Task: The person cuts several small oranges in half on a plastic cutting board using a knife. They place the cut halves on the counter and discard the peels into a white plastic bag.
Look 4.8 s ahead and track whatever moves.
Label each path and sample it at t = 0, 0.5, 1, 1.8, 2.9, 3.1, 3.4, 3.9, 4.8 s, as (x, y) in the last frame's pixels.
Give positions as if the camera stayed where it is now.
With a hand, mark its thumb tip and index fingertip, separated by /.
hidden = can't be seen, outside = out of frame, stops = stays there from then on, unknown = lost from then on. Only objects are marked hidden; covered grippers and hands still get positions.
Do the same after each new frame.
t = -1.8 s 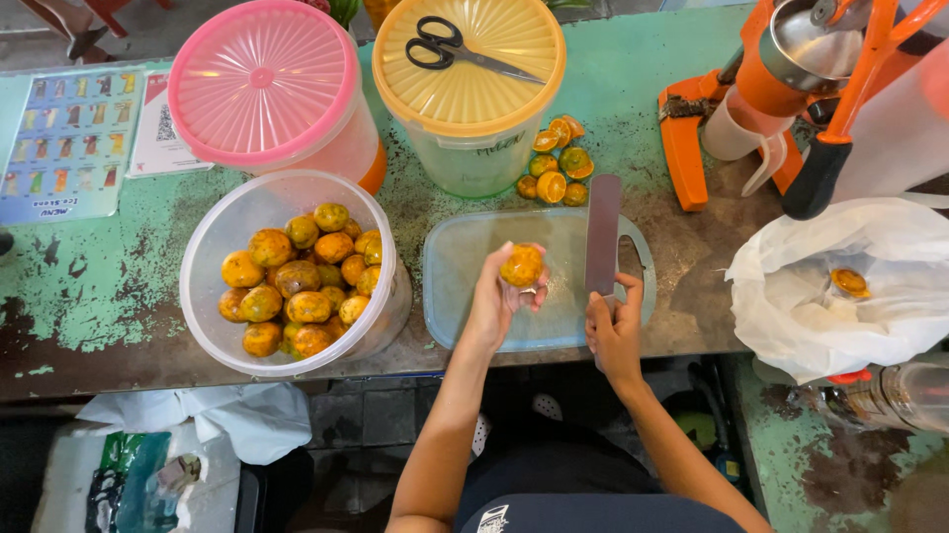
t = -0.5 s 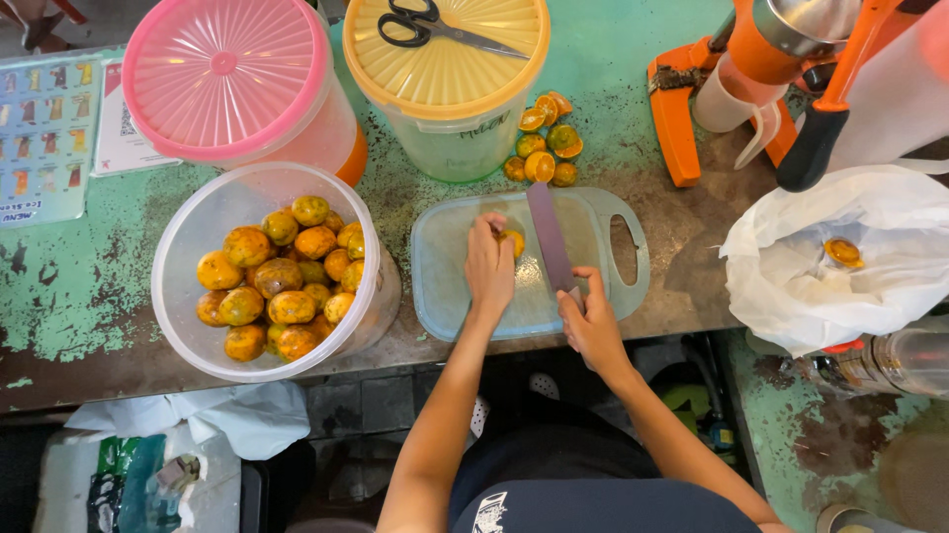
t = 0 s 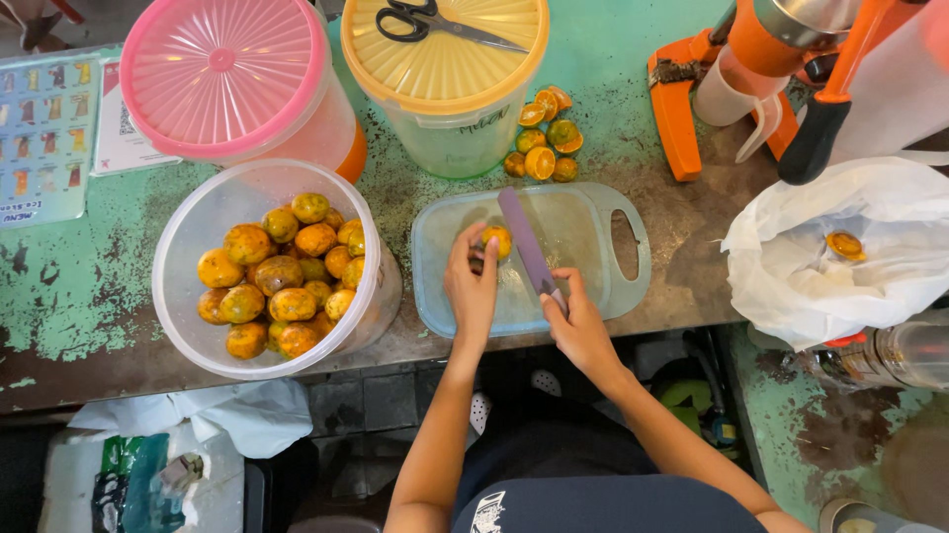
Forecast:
purple knife: (528, 249) (520, 248) (496, 219) (504, 244) (530, 279) (531, 274) (514, 277) (568, 235) (558, 239)
orange half: hidden hidden hidden hidden (519, 232) (519, 232) (519, 232) (525, 235) (552, 252)
left hand: (497, 242)/(483, 225) (503, 243)/(496, 238) (506, 245)/(498, 240) (497, 248)/(489, 239) (475, 251)/(459, 224) (474, 251)/(451, 224) (463, 250)/(438, 231) (544, 243)/(519, 215) (565, 265)/(544, 228)
right hand: (543, 298)/(549, 278) (542, 295)/(549, 273) (528, 268)/(530, 247) (529, 291)/(536, 275) (557, 319)/(567, 313) (554, 315)/(568, 314) (550, 311)/(564, 312) (590, 275)/(602, 282) (588, 283)/(599, 281)

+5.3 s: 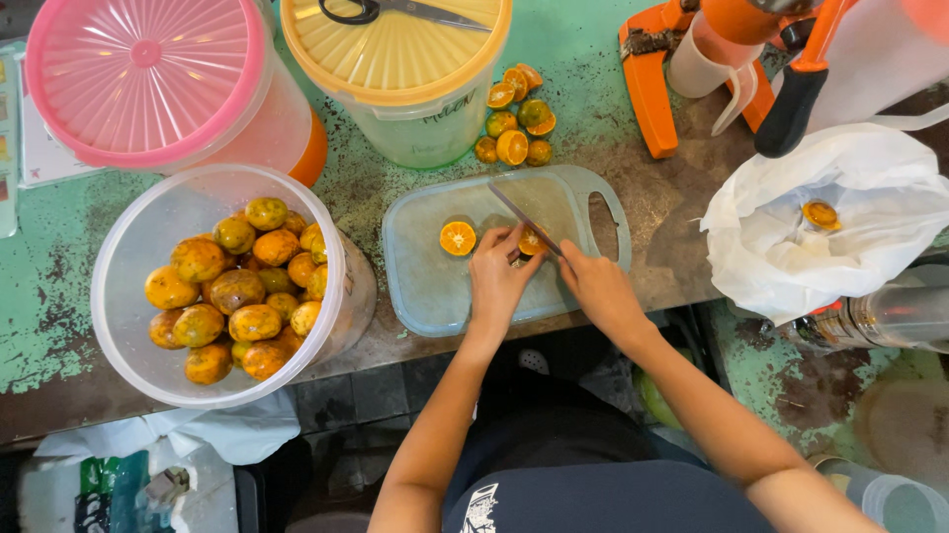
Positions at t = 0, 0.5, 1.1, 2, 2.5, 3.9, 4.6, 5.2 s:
purple knife: (528, 222) (524, 220) (557, 223) (517, 243) (507, 242) (523, 243) (599, 232) (603, 243)
small orange: (457, 238) (457, 238) (457, 238) (494, 249) (496, 246) (480, 225) (498, 170) (498, 170)
orange half: (531, 241) (527, 242) (482, 173) (517, 161) stops
orange peel sliver: hidden (542, 224) (542, 224) (542, 224) (542, 224) (542, 224) (555, 219) (573, 213)
orange peel sliver: hidden hidden hidden hidden hidden hidden (538, 220) (564, 217)
left hand: (541, 252)/(523, 220) (538, 254)/(520, 223) (504, 188)/(477, 148) (502, 269)/(470, 227) (506, 264)/(458, 220) (489, 239)/(441, 203) (561, 228)/(526, 189) (584, 227)/(572, 193)
right hand: (560, 259)/(567, 256) (561, 264)/(566, 254) (578, 267)/(584, 253) (547, 282)/(561, 283) (541, 283)/(549, 276) (556, 277)/(570, 278) (617, 270)/(619, 293) (623, 276)/(626, 297)

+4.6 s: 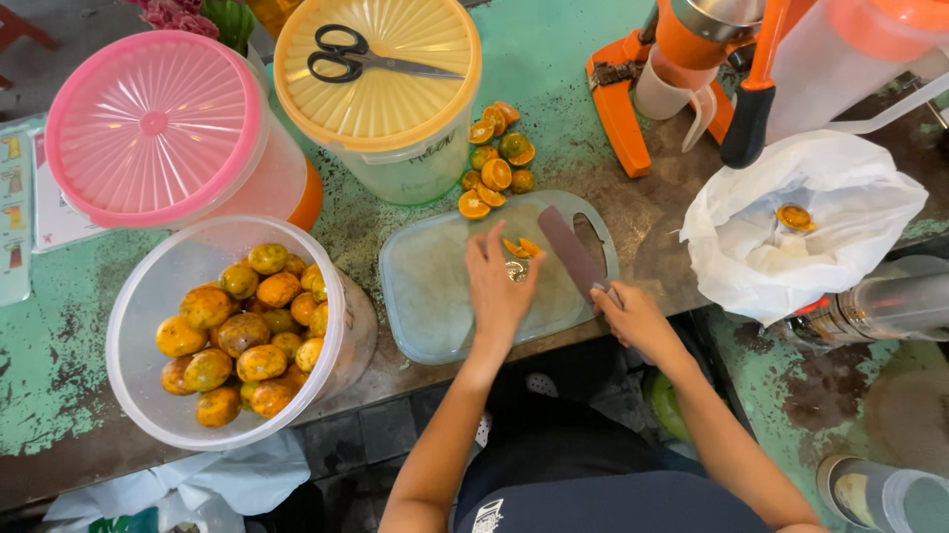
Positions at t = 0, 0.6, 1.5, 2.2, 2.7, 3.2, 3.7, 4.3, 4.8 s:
purple knife: (574, 256) (578, 266) (611, 230) (367, 264) (512, 233) (524, 259) (503, 262) (497, 259) (487, 250)
orange peel sliver: (529, 247) (542, 241) (752, 231) stops
orange peel sliver: (513, 249) (533, 246) (772, 242) stops
small orange: hidden hidden hidden (251, 354) (466, 277) (484, 264) stops
left hand: (536, 255)/(499, 221) (558, 252)/(543, 221) (580, 247)/(572, 214) (277, 356)/(229, 332) (483, 293)/(454, 244) (499, 278)/(478, 247) (483, 268)/(475, 251) stops
right hand: (594, 290)/(598, 312) (599, 295)/(605, 316) (632, 283)/(630, 290) (414, 313)/(423, 320) (532, 285)/(537, 290) (545, 300)/(564, 305) (534, 301)/(545, 292) (529, 294)/(538, 291) (517, 288)/(521, 282)

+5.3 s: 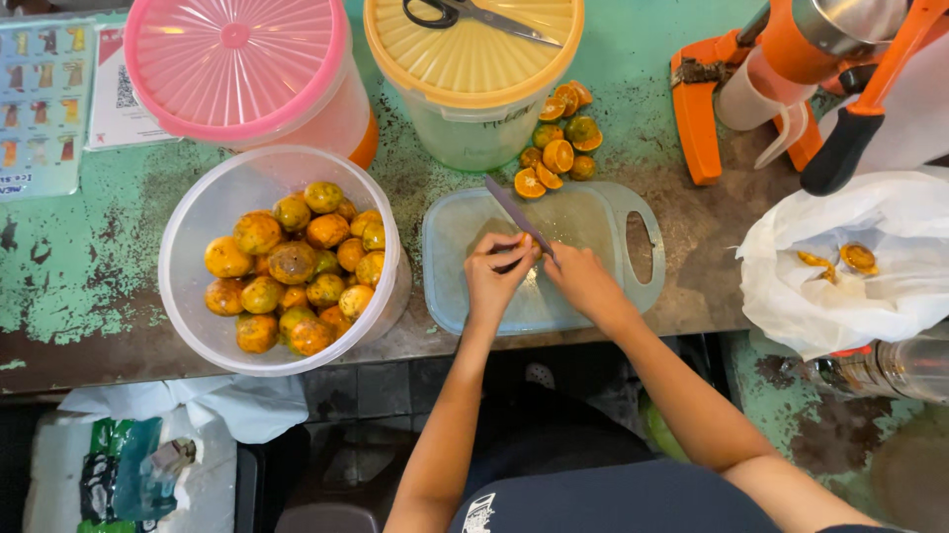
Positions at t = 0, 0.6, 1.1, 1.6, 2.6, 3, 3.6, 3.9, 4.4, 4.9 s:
purple knife: (520, 218) (547, 258) (581, 223) (573, 189) (746, 197) (625, 203) (509, 220) (543, 217) (613, 226) (611, 232)
small orange: (532, 247) (516, 246) (509, 242) (517, 244) (573, 94) hidden hidden hidden hidden hidden
orange half: hidden (550, 241) (550, 241) (560, 242) (857, 258) stops
brownish blemished orange: (292, 262) (292, 262) (292, 262) (292, 262) (292, 262) (292, 262) (297, 245) (429, 259) (548, 248) (553, 255)
left hand: (533, 251)/(530, 237) (505, 249)/(493, 212) (521, 261)/(489, 200) (533, 261)/(485, 200) (569, 137)/(580, 77) (552, 235)/(550, 211) (324, 253)/(279, 228) (451, 282)/(410, 232) (556, 277)/(549, 216) (552, 276)/(550, 227)
right hand: (548, 264)/(551, 261) (573, 298)/(583, 300) (581, 272)/(594, 276) (547, 252)/(566, 240) (696, 253)/(720, 249) (602, 260)/(617, 242) (510, 276)/(512, 250) (537, 272)/(544, 253) (596, 279)/(605, 258) (595, 283)/(606, 257)

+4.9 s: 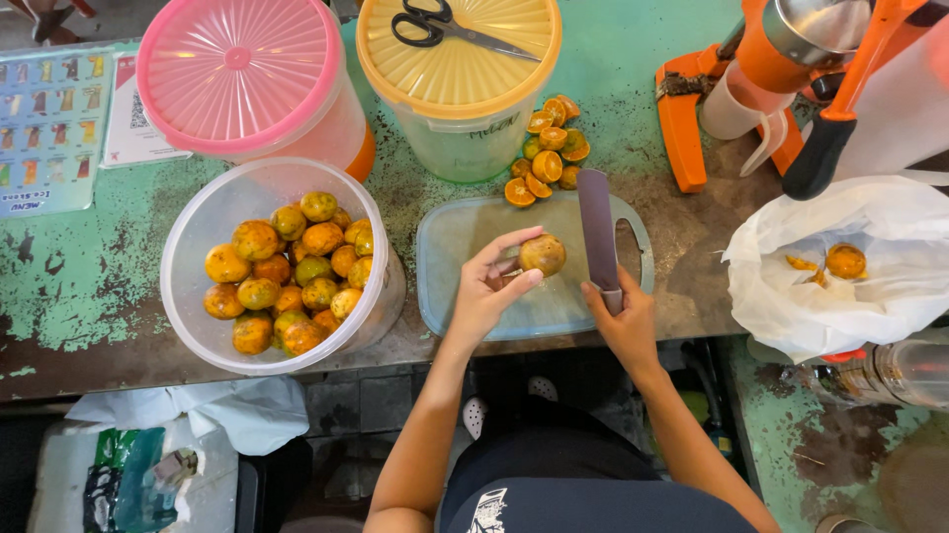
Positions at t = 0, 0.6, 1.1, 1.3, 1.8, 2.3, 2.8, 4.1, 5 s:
purple knife: (599, 237) (617, 223) (590, 205) (580, 211) (576, 221) (856, 198) (901, 279) (583, 227) (553, 244)
brownish blemished orange: (541, 256) (544, 254) (554, 255) (552, 256) (565, 257) (748, 238) (802, 260) stops
left hand: (540, 276)/(537, 230) (520, 246)/(547, 247) (553, 269)/(546, 261) (558, 272)/(542, 266) (579, 276)/(555, 245) (607, 282)/(587, 230) (664, 286)/(666, 263) (544, 274)/(524, 230) (531, 252)/(520, 235)
right hand: (585, 285)/(596, 260) (587, 288)/(588, 258) (574, 263)/(589, 288) (578, 262)/(599, 295) (589, 255)/(585, 279) (761, 260)/(767, 270) (838, 290)/(868, 280) (571, 289)/(568, 262) (569, 291)/(578, 287)

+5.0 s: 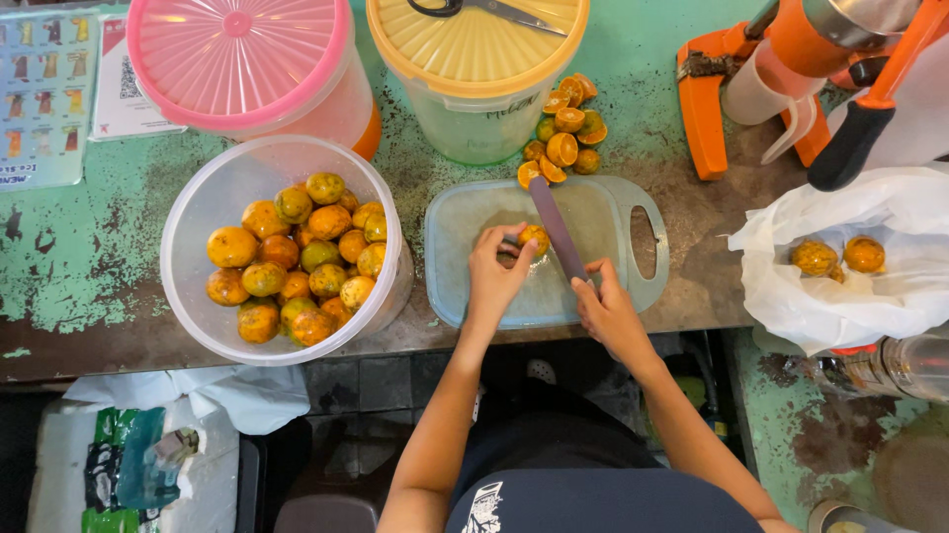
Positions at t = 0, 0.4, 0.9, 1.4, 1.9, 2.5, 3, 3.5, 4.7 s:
purple knife: (558, 234) (545, 233) (536, 228) (527, 223) (526, 231) (537, 232) (549, 241) (599, 214) (515, 223)
small orange: (534, 241) (527, 236) (529, 242) (528, 243) (527, 244) (509, 242) (510, 241) (527, 231) (570, 178)
orange half: hidden hidden hidden hidden hidden (563, 226) (563, 226) (581, 185) (594, 172)
left hand: (535, 242)/(524, 224) (532, 241)/(521, 227) (533, 242)/(523, 230) (530, 245)/(518, 235) (529, 248)/(519, 241) (503, 240)/(503, 218) (526, 263)/(509, 222) (537, 253)/(520, 215) (280, 264)/(279, 247)
right hand: (573, 283)/(581, 279) (568, 282)/(576, 274) (561, 274)/(566, 265) (554, 269)/(560, 262) (553, 278)/(558, 269) (562, 271)/(565, 279) (568, 279)/(575, 291) (633, 238)/(649, 238) (552, 243)/(566, 240)

